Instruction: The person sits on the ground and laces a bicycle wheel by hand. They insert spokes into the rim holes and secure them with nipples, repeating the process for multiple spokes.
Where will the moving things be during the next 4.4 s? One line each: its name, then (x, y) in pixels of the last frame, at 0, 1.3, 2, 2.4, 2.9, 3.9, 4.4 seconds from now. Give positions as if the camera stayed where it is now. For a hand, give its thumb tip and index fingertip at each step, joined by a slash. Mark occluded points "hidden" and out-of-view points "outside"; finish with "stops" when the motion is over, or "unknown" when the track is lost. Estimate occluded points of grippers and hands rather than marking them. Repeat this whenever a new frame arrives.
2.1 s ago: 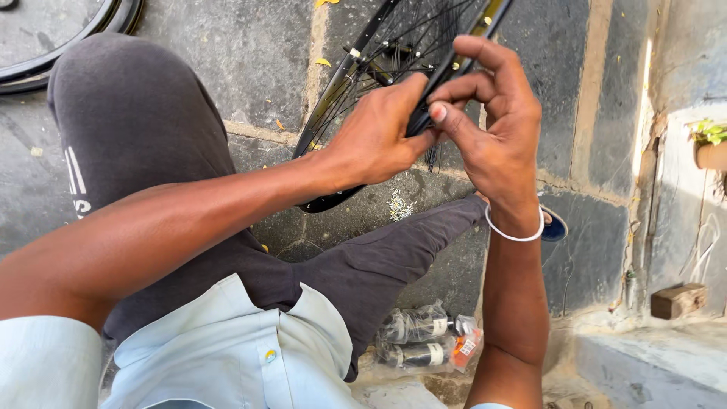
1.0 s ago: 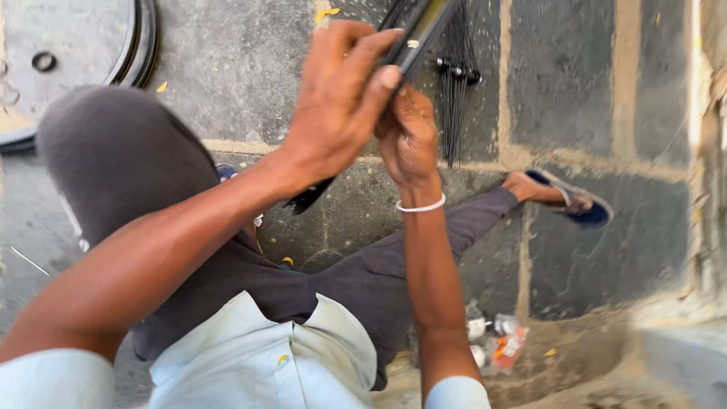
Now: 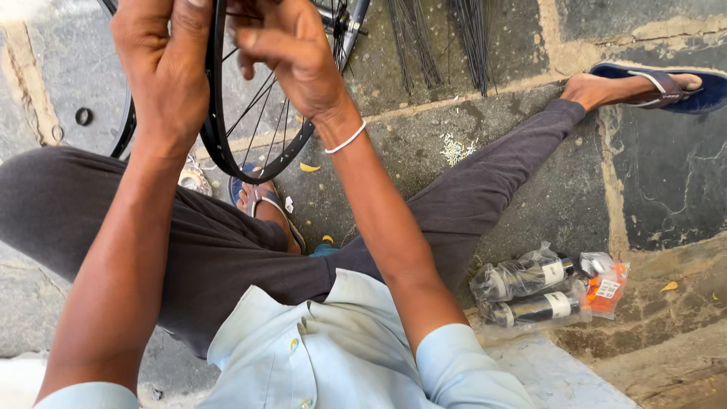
black spoked bicycle wheel: (284, 34) (298, 26) (311, 7) (289, 18) (246, 51) (275, 16) (295, 13)
left hand: outside/(213, 20) (311, 46)/(291, 5) (344, 95)/(295, 82) (352, 88)/(300, 52) (344, 89)/(294, 46) outside outside
right hand: (247, 26)/(227, 8) (315, 14)/outside (448, 121)/(455, 118) (447, 45)/(444, 53) (289, 50)/(259, 6) (282, 7)/outside (280, 0)/outside

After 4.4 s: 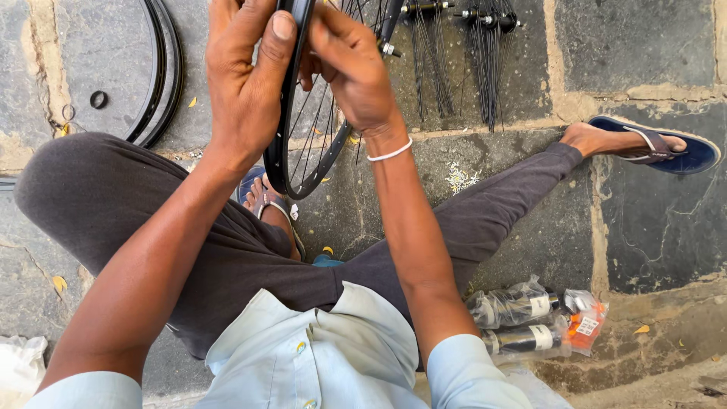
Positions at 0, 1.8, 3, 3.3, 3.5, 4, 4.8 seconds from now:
black spoked bicycle wheel: (332, 45) (333, 65) (324, 48) (324, 47) (314, 56) (324, 82) (322, 56)
left hand: (283, 23)/outside (305, 41)/(286, 35) (346, 84)/(306, 39) (345, 86)/(308, 41) (335, 80)/(303, 44) (340, 96)/(320, 76) (367, 94)/(333, 68)
right hand: (319, 32)/(293, 18) (361, 80)/(362, 74) (354, 55)/(357, 66) (358, 52)/(362, 63) (354, 79)/(359, 85) (407, 66)/(403, 67) (453, 109)/(450, 112)

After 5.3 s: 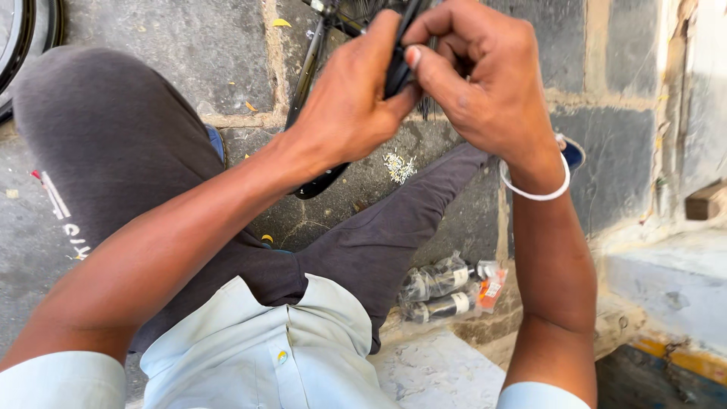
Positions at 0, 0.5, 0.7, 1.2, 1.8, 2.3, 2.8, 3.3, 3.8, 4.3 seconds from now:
black spoked bicycle wheel: (358, 40) (356, 38) (370, 35) (395, 46) (392, 46) (383, 61) (402, 41) (406, 57) (365, 55) (354, 55)
left hand: (421, 82)/(398, 45) (405, 55)/(372, 57) (401, 27)/outside (411, 29)/outside (410, 16)/outside (384, 111)/(355, 66) (411, 107)/(384, 75) (432, 102)/(409, 74) (424, 114)/(406, 77) (422, 106)/(411, 72)
right hand: (417, 49)/(422, 51) (426, 30)/(433, 19) (396, 48)/(370, 38) (411, 43)/(378, 42) (395, 44)/(379, 11) (450, 100)/(452, 93) (397, 162)/(404, 158) (472, 88)/(468, 82) (426, 80)/(440, 46) (412, 83)/(431, 48)

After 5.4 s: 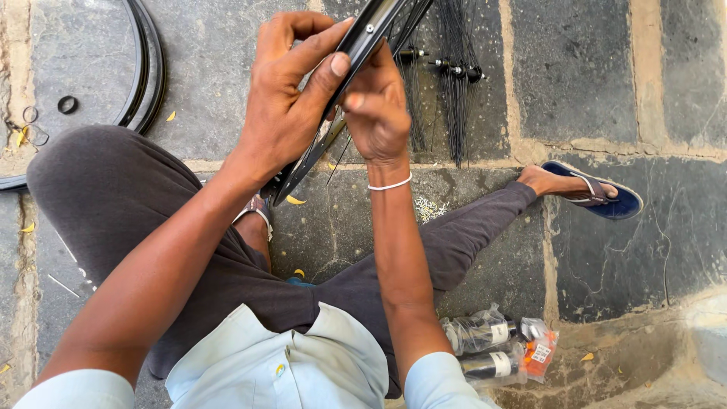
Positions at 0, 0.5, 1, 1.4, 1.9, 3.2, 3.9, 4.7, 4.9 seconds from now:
black spoked bicycle wheel: (352, 68) (349, 66) (351, 71) (367, 76) (354, 75) (343, 102) (369, 78) (319, 98) (309, 95)
left hand: (345, 61)/(348, 21) (341, 60)/(342, 20) (342, 56)/(343, 19) (337, 91)/(329, 118) (379, 131)/(352, 84) (376, 131)/(362, 94) (382, 130)/(349, 116) (376, 127)/(357, 101) (367, 130)/(355, 95)
right hand: (355, 72)/(333, 51) (346, 82)/(336, 47) (350, 66)/(331, 47) (366, 110)/(364, 106) (351, 96)/(356, 102) (366, 115)/(370, 90) (441, 197)/(445, 199) (362, 116)/(346, 82) (355, 118)/(339, 89)

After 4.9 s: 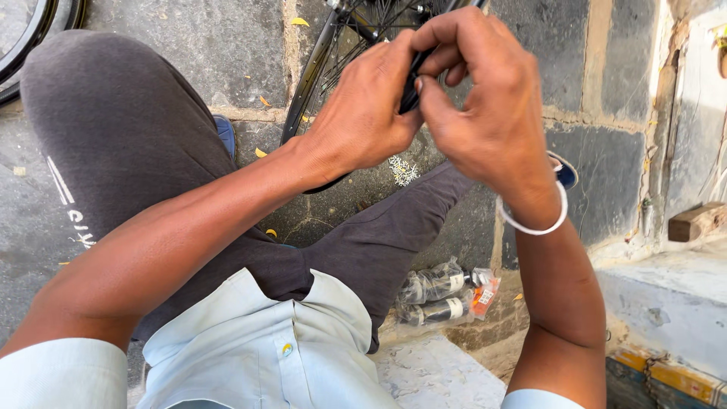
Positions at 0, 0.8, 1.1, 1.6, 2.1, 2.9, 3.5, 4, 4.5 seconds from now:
black spoked bicycle wheel: (373, 43) (383, 38) (398, 29) (388, 43) (398, 49) (402, 59) (409, 52) (350, 51) (395, 55)
left hand: (422, 92)/(420, 50) (409, 30)/outside (419, 31)/outside (432, 13)/outside (416, 32)/(429, 7) (442, 44)/(437, 8) (426, 43)/outside (404, 82)/(402, 43) (412, 92)/(394, 63)
right hand: (429, 78)/(428, 44) (401, 50)/(379, 26) (410, 49)/(387, 20) (412, 38)/(394, 24) (415, 67)/(398, 42) (415, 72)/(398, 49) (413, 38)/(409, 23) (375, 60)/(389, 43) (390, 166)/(391, 163)

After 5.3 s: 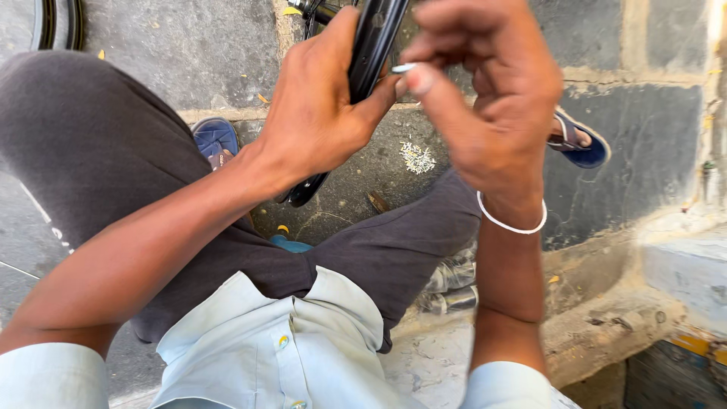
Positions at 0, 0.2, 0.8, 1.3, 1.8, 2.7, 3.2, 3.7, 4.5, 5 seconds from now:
black spoked bicycle wheel: (352, 34) (322, 39) (302, 37) (330, 37) (369, 26) (372, 39) (373, 40) (358, 17) outside (390, 14)
left hand: (397, 79)/(365, 55) (387, 70)/(363, 44) (371, 80)/(376, 8) (351, 28)/outside (296, 28)/outside (301, 27)/outside (300, 46)/outside (411, 48)/outside (394, 83)/(370, 14) (388, 68)/(357, 24)
right hand: (423, 66)/(439, 36) (384, 56)/(380, 10) (366, 63)/(356, 11) (374, 25)/(355, 15) (311, 49)/(294, 17) (305, 50)/(280, 29) (298, 43)/(284, 28) (358, 54)/(349, 49) (336, 49)/(342, 47) (388, 80)/(398, 72)

